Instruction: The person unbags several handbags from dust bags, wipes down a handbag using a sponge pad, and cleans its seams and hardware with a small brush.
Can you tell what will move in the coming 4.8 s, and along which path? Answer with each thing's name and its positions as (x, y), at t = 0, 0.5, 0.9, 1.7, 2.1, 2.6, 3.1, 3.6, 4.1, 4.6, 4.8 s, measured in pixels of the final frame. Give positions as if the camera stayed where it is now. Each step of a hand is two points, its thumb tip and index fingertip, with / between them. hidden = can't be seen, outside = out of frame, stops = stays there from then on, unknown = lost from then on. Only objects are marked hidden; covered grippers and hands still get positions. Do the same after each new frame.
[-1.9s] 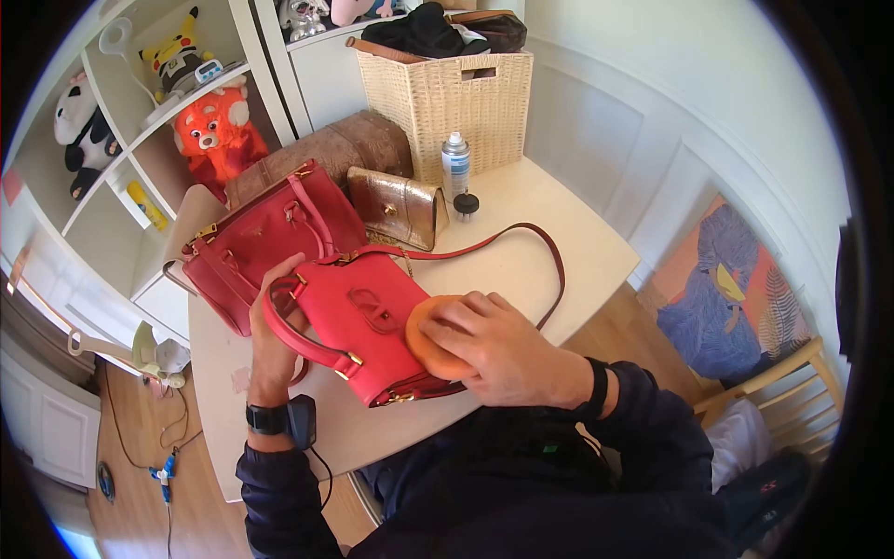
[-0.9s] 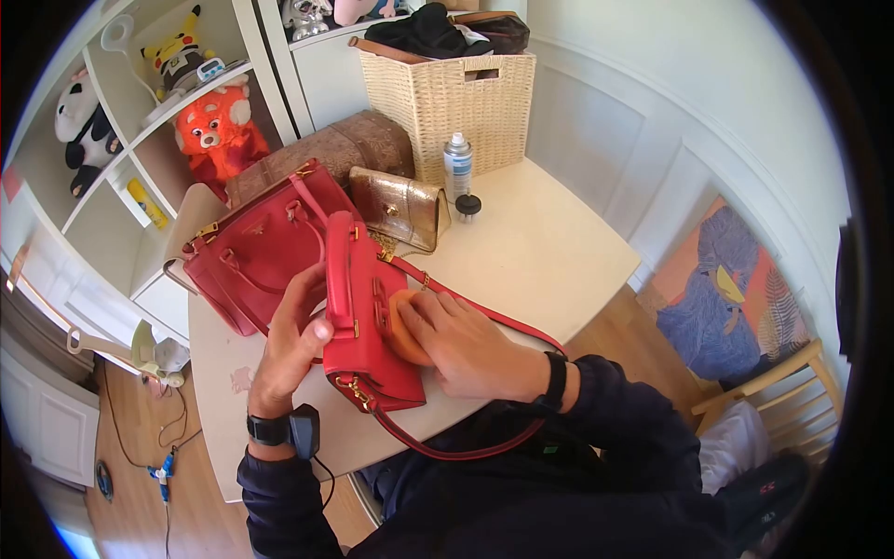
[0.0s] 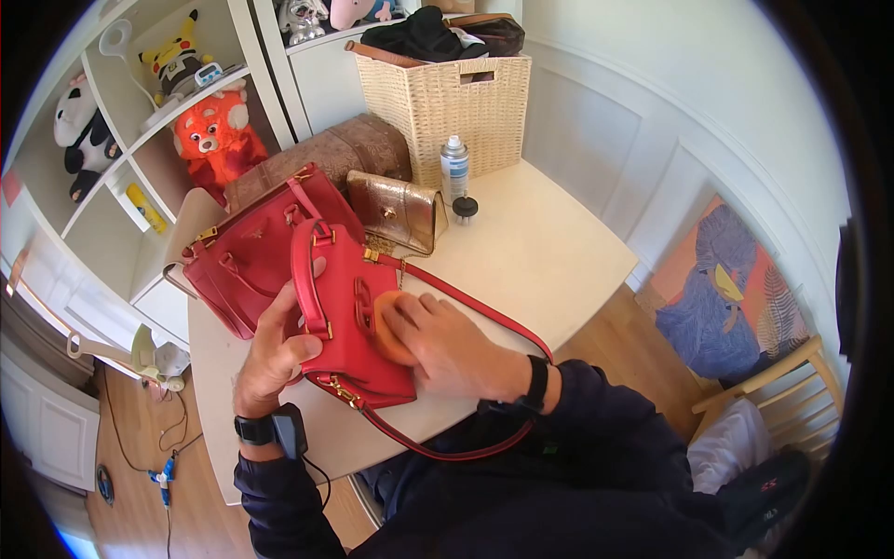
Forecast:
small bright red handbag with shoulder strap: (352, 314) (347, 310) (347, 310) (340, 308) (340, 313) (338, 315) (328, 303) (338, 304) stops
round orange sponge pad with grey back: (397, 327) (387, 391) (393, 313) (365, 410) (370, 272) (374, 270) (365, 323) (365, 362) (359, 380) (361, 358) (350, 368)
left hand: (323, 343)/(319, 263) (305, 338)/(315, 269) (299, 335)/(315, 268) (292, 333)/(311, 268) (294, 331)/(311, 264) (289, 330)/(308, 264) (290, 330)/(309, 265) (294, 328)/(312, 264) stops
right hand: (417, 360)/(391, 313) (412, 418)/(374, 377) (408, 337)/(390, 295) (380, 437)/(355, 396) (392, 305)/(367, 239) (403, 287)/(369, 246) (381, 351)/(345, 315) (404, 382)/(351, 341) (380, 406)/(346, 367) (379, 388)/(354, 333) (370, 393)/(347, 344)

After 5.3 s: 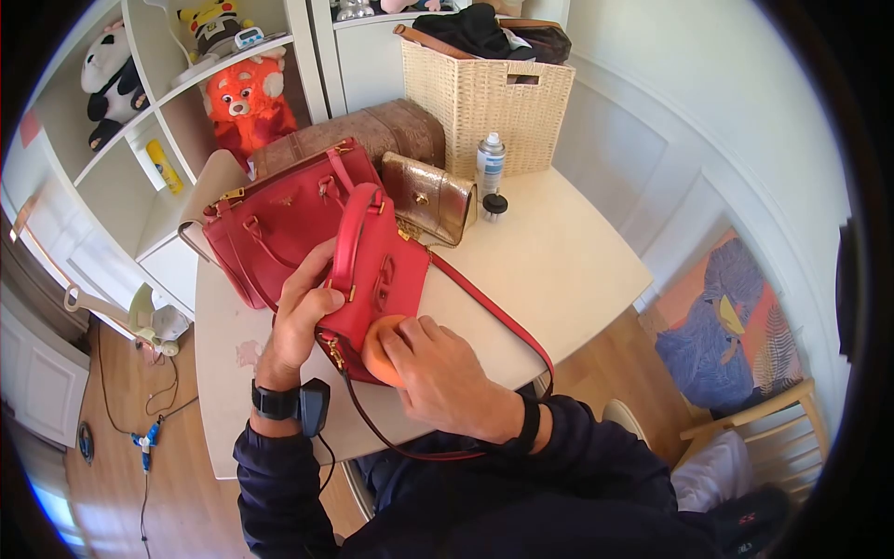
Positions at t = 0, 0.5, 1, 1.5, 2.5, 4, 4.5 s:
small bright red handbag with shoulder strap: (374, 282) (374, 287) (360, 289) (342, 289) (347, 301) (397, 313) (379, 294)
round orange sponge pad with grey back: (387, 349) (427, 361) (424, 258) (424, 345) (432, 341) (498, 268) (475, 214)
left hand: (335, 300)/(351, 239) (329, 298)/(350, 236) (297, 292)/(324, 233) (262, 289)/(297, 245) (298, 286)/(300, 264) (349, 292)/(378, 283) (337, 288)/(364, 281)
right hand: (406, 378)/(390, 336) (439, 380)/(422, 357) (430, 284)/(434, 254) (429, 366)/(415, 320) (437, 373)/(410, 328) (531, 251)/(493, 235) (498, 199)/(479, 189)

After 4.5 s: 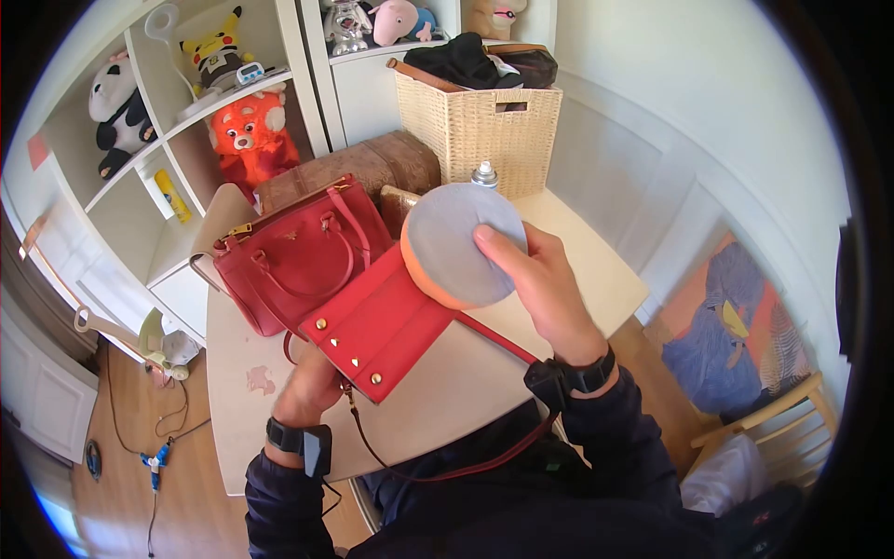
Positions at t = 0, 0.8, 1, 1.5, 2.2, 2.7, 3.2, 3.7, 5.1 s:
small bright red handbag with shoulder strap: (380, 321) (359, 292) (372, 276) (426, 231) (376, 288) (431, 236) (327, 291) (362, 285) (381, 237)
round orange sponge pad with grey back: (464, 246) (422, 212) (457, 171) (355, 280) (439, 235) (344, 283) (378, 274) (429, 245) (350, 283)
left hand: (340, 317)/(366, 309) (360, 331)/(317, 276) (363, 329)/(321, 284) (378, 332)/(331, 291) (380, 322)/(339, 287) (362, 326)/(330, 289) (366, 313)/(327, 285) (348, 297)/(319, 275) (359, 315)/(332, 283)
right hand: (482, 231)/(468, 221) (435, 196)/(431, 203) (463, 174)/(468, 165) (377, 318)/(363, 256) (432, 275)/(441, 221) (354, 331)/(336, 272) (395, 306)/(377, 255) (436, 284)/(421, 236) (374, 316)/(346, 275)

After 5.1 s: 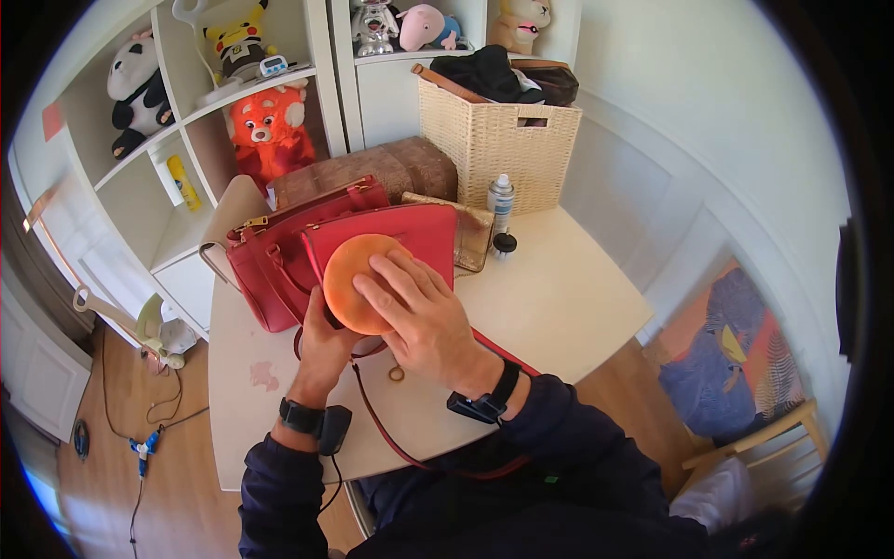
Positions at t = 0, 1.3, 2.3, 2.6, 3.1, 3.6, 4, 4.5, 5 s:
small bright red handbag with shoulder strap: (398, 240) (387, 288) (388, 326) (397, 345) (367, 264) (367, 268) (369, 310) (386, 297) (383, 310)
round orange sponge pad with grey back: (367, 284) (382, 346) (376, 265) (363, 311) (348, 321) (356, 325) (387, 336) (384, 355) (417, 347)
left hand: (371, 317)/(345, 283) (321, 284)/(346, 310) (334, 302)/(362, 304) (334, 305)/(361, 311) (340, 301)/(361, 304) (346, 307)/(366, 308) (349, 305)/(369, 310) (342, 299)/(365, 305) (352, 304)/(370, 315)
right hand: (388, 319)/(365, 275) (388, 395)/(373, 332) (378, 302)/(365, 258) (369, 347)/(348, 307) (360, 356)/(334, 314) (370, 361)/(342, 323) (403, 374)/(368, 338) (404, 393)/(367, 359) (432, 386)/(402, 348)

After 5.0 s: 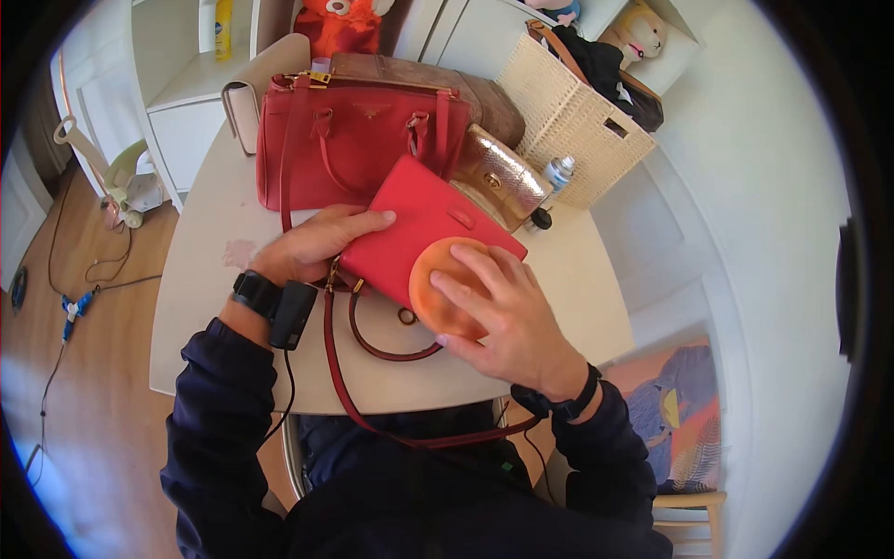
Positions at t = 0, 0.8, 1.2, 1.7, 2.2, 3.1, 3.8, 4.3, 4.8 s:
small bright red handbag with shoulder strap: (419, 231) (435, 249) (427, 246) (430, 245) (434, 246) (420, 240) (427, 242) (410, 269) (427, 247)
round orange sponge pad with grey back: (454, 286) (509, 311) (508, 271) (514, 257) (513, 289) (476, 276) (492, 295) (409, 188) (500, 247)
left hand: (395, 210)/(396, 230) (397, 213)/(396, 229) (396, 216)/(395, 230) (398, 217)/(395, 229) (395, 216)/(396, 233) (395, 208)/(397, 228) (375, 184)/(390, 215) (366, 182)/(390, 207) (375, 188)/(389, 217)
right hand: (450, 334)/(439, 281) (500, 353)/(500, 302) (493, 310)/(499, 259) (500, 292)/(507, 248) (501, 327)/(503, 285) (467, 315)/(466, 272) (482, 334)/(481, 287) (399, 224)/(400, 183) (489, 285)/(495, 237)

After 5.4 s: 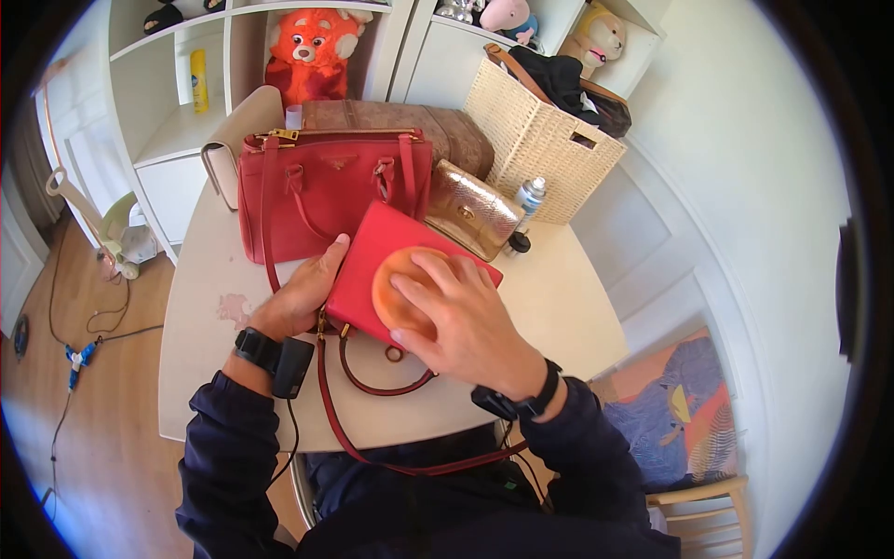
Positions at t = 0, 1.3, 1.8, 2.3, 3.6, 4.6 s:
small bright red handbag with shoulder strap: (384, 252) (410, 278) (414, 286) (432, 288) (465, 295) (462, 300)
round orange sponge pad with grey back: (415, 291) (417, 349) (522, 335) (539, 324) (573, 316) (526, 332)
left hand: (345, 234)/(364, 256) (350, 241)/(371, 267) (352, 246)/(355, 264) (422, 392)/(413, 371) (485, 277)/(475, 251) (475, 309)/(464, 283)
right hand: (405, 334)/(403, 282) (415, 393)/(400, 346) (511, 371)/(520, 321) (527, 352)/(537, 307) (578, 328)/(560, 297) (535, 323)/(509, 323)

